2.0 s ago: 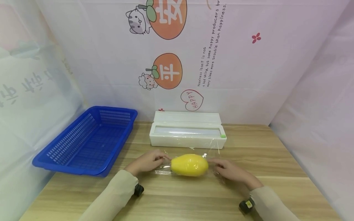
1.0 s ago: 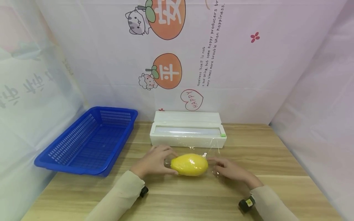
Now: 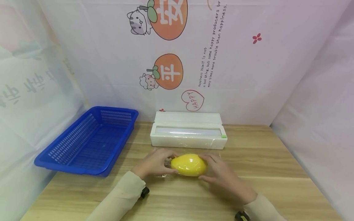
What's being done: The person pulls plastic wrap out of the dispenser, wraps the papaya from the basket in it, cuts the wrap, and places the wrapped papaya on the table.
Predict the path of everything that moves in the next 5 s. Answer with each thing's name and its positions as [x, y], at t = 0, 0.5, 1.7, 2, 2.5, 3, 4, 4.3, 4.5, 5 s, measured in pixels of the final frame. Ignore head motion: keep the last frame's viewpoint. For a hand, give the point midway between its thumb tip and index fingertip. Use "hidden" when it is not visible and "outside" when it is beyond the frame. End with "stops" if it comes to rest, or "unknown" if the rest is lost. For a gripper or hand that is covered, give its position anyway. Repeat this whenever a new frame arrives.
yellow papaya: [189, 165] [190, 165] [189, 156] [189, 155] [189, 155] [190, 154] [189, 151] stops
clear plastic wrap sheet: [190, 160] [190, 159] [189, 154] [189, 154] [190, 154] [190, 154] [189, 150] stops
left hand: [182, 165] [182, 164] [177, 154] [177, 154] [185, 151] [187, 153] [185, 150] stops
right hand: [202, 166] [202, 165] [204, 157] [203, 154] [202, 155] [205, 147] [201, 152] stops

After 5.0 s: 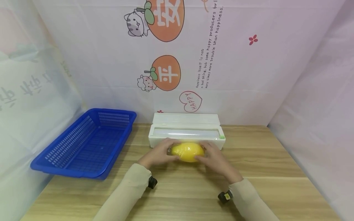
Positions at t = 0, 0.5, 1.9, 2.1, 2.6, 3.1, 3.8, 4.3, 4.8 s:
clear plastic wrap sheet: [188, 151] [189, 152] [167, 155] stops
left hand: [184, 151] [181, 150] [213, 142] [219, 141] [226, 139] [226, 138] [224, 137] [220, 138] [219, 138]
right hand: [199, 150] [215, 134] [222, 134] stops

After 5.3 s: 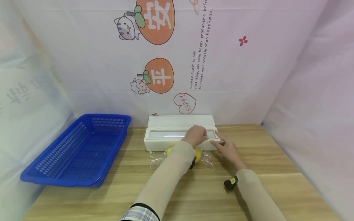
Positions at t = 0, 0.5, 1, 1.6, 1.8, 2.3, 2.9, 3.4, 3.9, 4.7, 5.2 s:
left hand: [209, 138] [207, 138] [198, 138] [190, 139] [188, 139] [183, 139] [173, 139] [168, 139] [167, 139] [164, 139] [159, 139]

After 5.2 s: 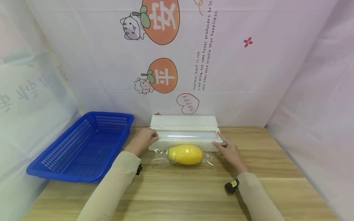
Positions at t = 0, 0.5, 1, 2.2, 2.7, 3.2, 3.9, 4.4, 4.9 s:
green slide cutter: [159, 138] [156, 138] [154, 138] [150, 137] stops
left hand: [162, 138] [159, 138] [157, 138] [153, 137] [150, 135] [173, 145] [179, 155] [180, 159] [182, 162]
right hand: [220, 137] [219, 137] [219, 136] [220, 136] [223, 135] [212, 142] [197, 156] [199, 159] [200, 160]

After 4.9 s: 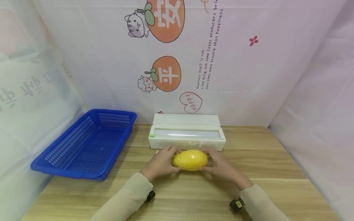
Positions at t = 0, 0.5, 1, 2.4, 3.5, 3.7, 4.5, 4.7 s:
yellow papaya: [190, 160] [190, 163] [191, 168] [190, 163] [190, 166] [190, 165] [191, 168] [190, 169]
clear plastic wrap sheet: [189, 157] [190, 162] [191, 167] [189, 164] [189, 167] [189, 165] [191, 168] [190, 169]
right hand: [203, 160] [203, 164] [206, 169] [207, 161] [209, 160] [210, 154] [194, 162] [194, 162]

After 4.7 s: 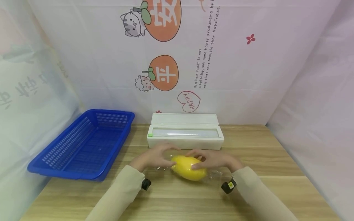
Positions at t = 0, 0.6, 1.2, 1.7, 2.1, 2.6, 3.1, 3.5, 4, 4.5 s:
left hand: [182, 158] [183, 167] [184, 163] [184, 182] [190, 183] [191, 179] [189, 176] [190, 176] [190, 177] [193, 176]
right hand: [193, 161] [193, 159] [193, 163] [193, 162] [193, 160] [195, 160] [195, 173] [190, 171] [190, 168] [190, 168]

